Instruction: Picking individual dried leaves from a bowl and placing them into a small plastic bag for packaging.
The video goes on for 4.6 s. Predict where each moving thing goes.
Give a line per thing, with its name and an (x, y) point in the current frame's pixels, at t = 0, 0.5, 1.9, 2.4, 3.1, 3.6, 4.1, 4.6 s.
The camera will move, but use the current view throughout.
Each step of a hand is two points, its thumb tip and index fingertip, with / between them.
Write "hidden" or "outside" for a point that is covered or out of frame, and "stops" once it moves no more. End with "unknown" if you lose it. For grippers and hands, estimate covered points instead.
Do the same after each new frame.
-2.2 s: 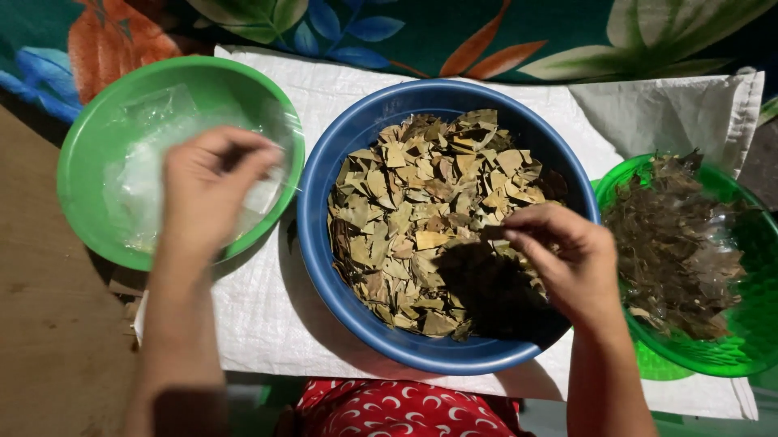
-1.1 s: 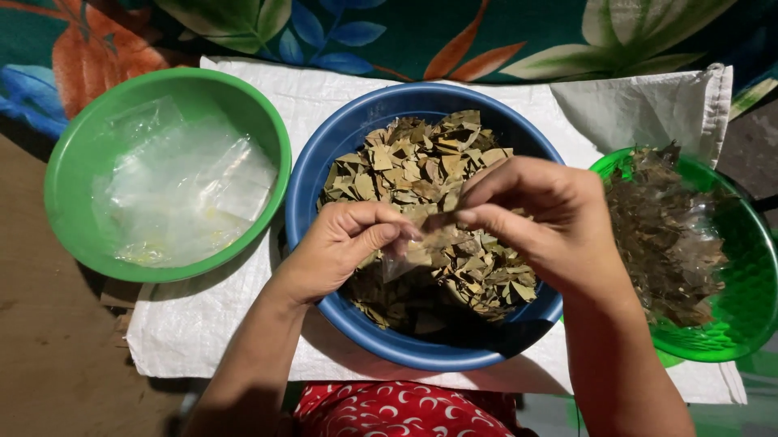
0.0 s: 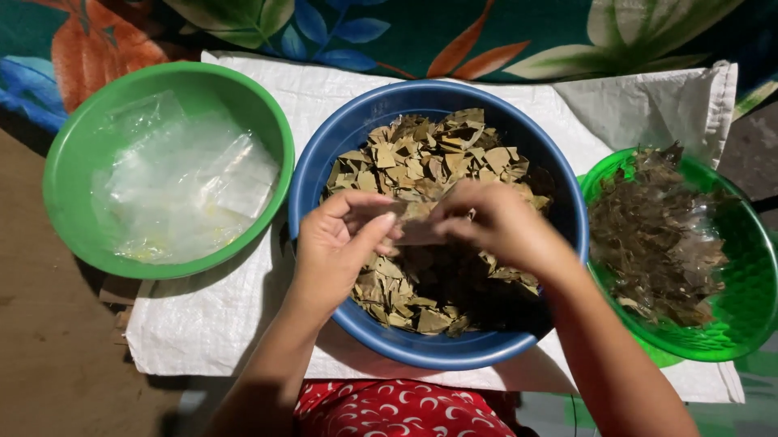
small clear plastic bag: (413, 223) (404, 235) (428, 234) (438, 240) (428, 243) (402, 214) (388, 220) (401, 223)
dried leaf piece: hidden hidden hidden hidden hidden hidden (432, 236) (451, 195)
left hand: (393, 219)/(393, 201) (380, 219)/(382, 197) (412, 231)/(413, 221) (424, 247)/(430, 221) (442, 251)/(443, 234) (389, 219)/(396, 213) (379, 219)/(378, 200) (376, 216)/(379, 219)
right hand: (432, 225)/(433, 221) (449, 228)/(434, 230) (454, 235)/(475, 227) (460, 233)/(453, 226) (425, 236)/(436, 231) (424, 273)/(402, 259) (446, 238)/(437, 231) (456, 201)/(464, 188)

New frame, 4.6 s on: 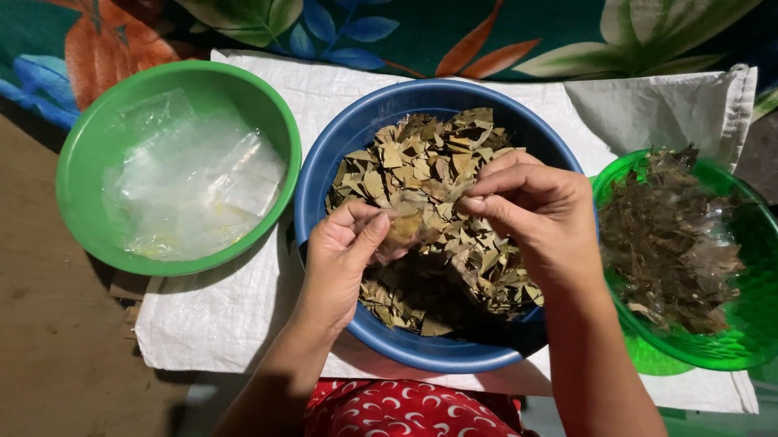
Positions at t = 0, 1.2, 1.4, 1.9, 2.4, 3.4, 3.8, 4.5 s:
small clear plastic bag: (408, 223) (412, 232) (414, 235) (414, 243) (405, 255) (397, 245) (396, 243) (412, 253)
dried leaf piece: (459, 197) (441, 207) (426, 222) (426, 234) hidden hidden hidden hidden
brown dried leaf piece: hidden hidden hidden hidden hidden (447, 241) (444, 231) (431, 246)
left hand: (383, 217)/(386, 220) (398, 226)/(400, 219) (403, 230)/(406, 224) (427, 239)/(415, 224) (399, 222)/(401, 218) (376, 193)/(388, 183) (376, 197)/(378, 181) (402, 225)/(393, 197)
right hand: (465, 202)/(473, 189) (452, 204)/(467, 207) (435, 219)/(449, 219) (443, 221)/(435, 226) (448, 300)/(445, 291) (452, 250)/(454, 234) (448, 240)/(466, 246) (441, 256)/(451, 257)

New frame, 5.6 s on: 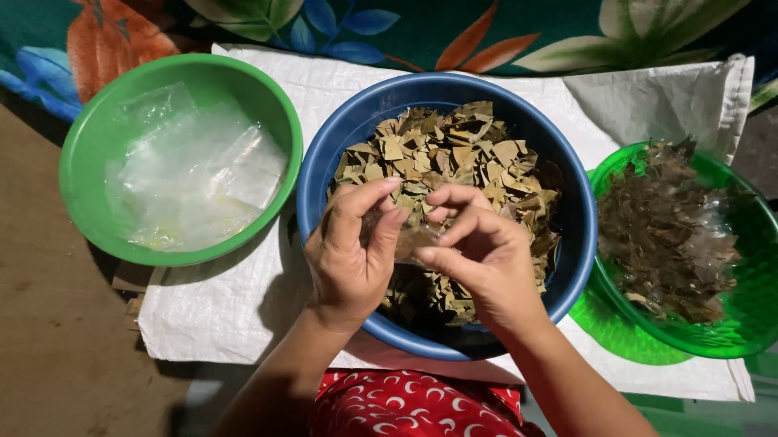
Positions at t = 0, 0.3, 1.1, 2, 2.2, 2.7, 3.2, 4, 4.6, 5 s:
small clear plastic bag: (411, 242) (415, 244) (424, 212) (425, 218) (425, 217) (428, 215) (436, 227) (435, 232) (417, 224) (422, 230)
olive dried leaf piece: hidden hidden hidden (492, 202) (482, 193) (468, 199) (468, 211) (448, 220) hidden hidden
left hand: (399, 211)/(391, 182) (406, 217)/(395, 189) (407, 214)/(404, 200) (405, 220)/(404, 197) (402, 220)/(404, 197) (413, 226)/(409, 199) (418, 235)/(417, 202) (426, 244)/(425, 203) (410, 231)/(404, 207) (413, 232)/(409, 196)
right hand: (421, 255)/(442, 251) (429, 255)/(420, 225) (475, 193)/(461, 205) (497, 215)/(502, 181) (487, 202)/(495, 180) (472, 206)/(487, 202) (479, 216)/(478, 215) (468, 224)/(464, 221) (471, 235)/(469, 233) (468, 281)/(467, 277)

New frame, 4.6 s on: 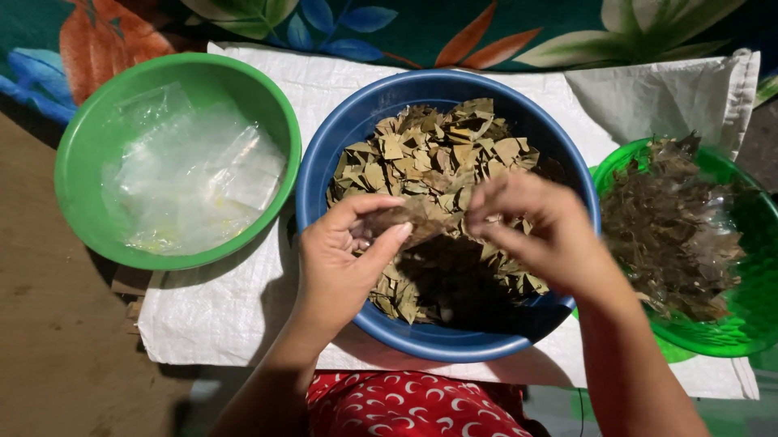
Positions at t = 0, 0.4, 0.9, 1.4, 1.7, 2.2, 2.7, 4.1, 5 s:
small clear plastic bag: (416, 222) (421, 228) (438, 235) (437, 244) (435, 239) (431, 245) (438, 241) (427, 223) (447, 242)
dried leaf piece: hidden hidden (467, 218) (464, 228) (453, 227) (446, 236) hidden hidden hidden
dried leaf piece: hidden hidden hidden hidden hidden hidden hidden (501, 204) (469, 225)
left hand: (409, 229)/(403, 205) (412, 230)/(408, 194) (429, 244)/(431, 214) (429, 244)/(439, 220) (417, 236)/(432, 213) (426, 244)/(434, 207) (443, 263)/(435, 193) (421, 240)/(420, 212) (435, 266)/(439, 230)
right hand: (471, 233)/(469, 231) (468, 279)/(467, 274) (484, 232)/(467, 203) (482, 231)/(481, 221) (479, 227)/(468, 213) (461, 236)/(467, 232) (454, 236)/(471, 236) (515, 199)/(523, 186) (482, 230)/(484, 203)

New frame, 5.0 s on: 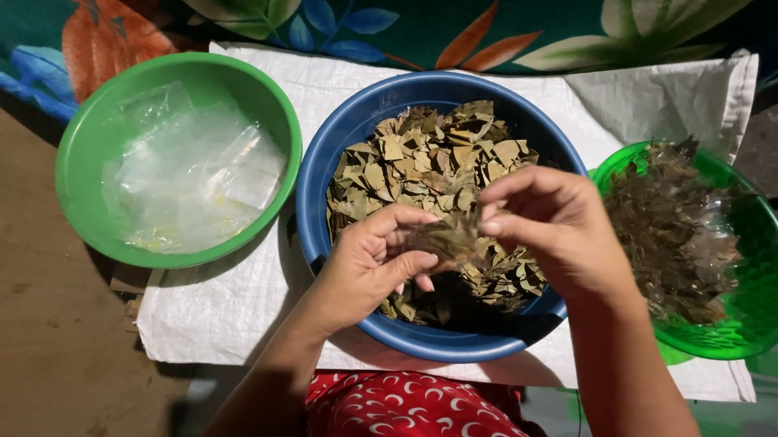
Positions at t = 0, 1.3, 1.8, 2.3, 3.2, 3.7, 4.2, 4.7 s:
small clear plastic bag: (447, 240) (678, 231) (634, 246) (652, 244) (629, 230) hidden hidden hidden
left hand: (435, 264)/(439, 228) (416, 256)/(418, 234) (416, 256)/(418, 238) (417, 257)/(417, 238) (417, 253)/(417, 235) (418, 253)/(420, 235) (400, 257)/(403, 238) (227, 142)/(203, 105)
right hand: (482, 228)/(484, 201) (712, 251)/(718, 227) (630, 251)/(631, 253) (677, 244)/(676, 237) (621, 209)/(618, 211) (553, 246)/(540, 220) (445, 285)/(436, 274) (461, 272)/(470, 262)

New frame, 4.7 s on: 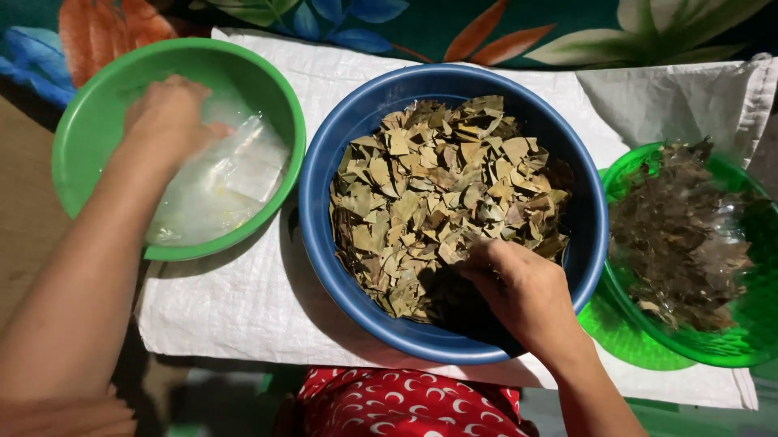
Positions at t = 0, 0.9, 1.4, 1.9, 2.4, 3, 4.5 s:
small clear plastic bag: hidden (294, 128) (420, 217) (436, 210) (439, 247) (423, 247) (409, 241)
dried leaf piece: hidden (478, 223) (503, 199) (493, 188) (462, 222) (500, 209) (457, 236)
left hand: (230, 131)/(206, 91) (302, 102)/(310, 104) (430, 214)/(432, 197) (427, 201)/(453, 201) (442, 227)/(444, 238) (433, 238)/(429, 233) (445, 254)/(441, 242)
right hand: (467, 272)/(477, 262) (477, 244)/(477, 198) (496, 211)/(517, 156) (503, 190)/(512, 167) (473, 232)/(472, 222) (512, 214)/(523, 206) (466, 241)/(470, 234)

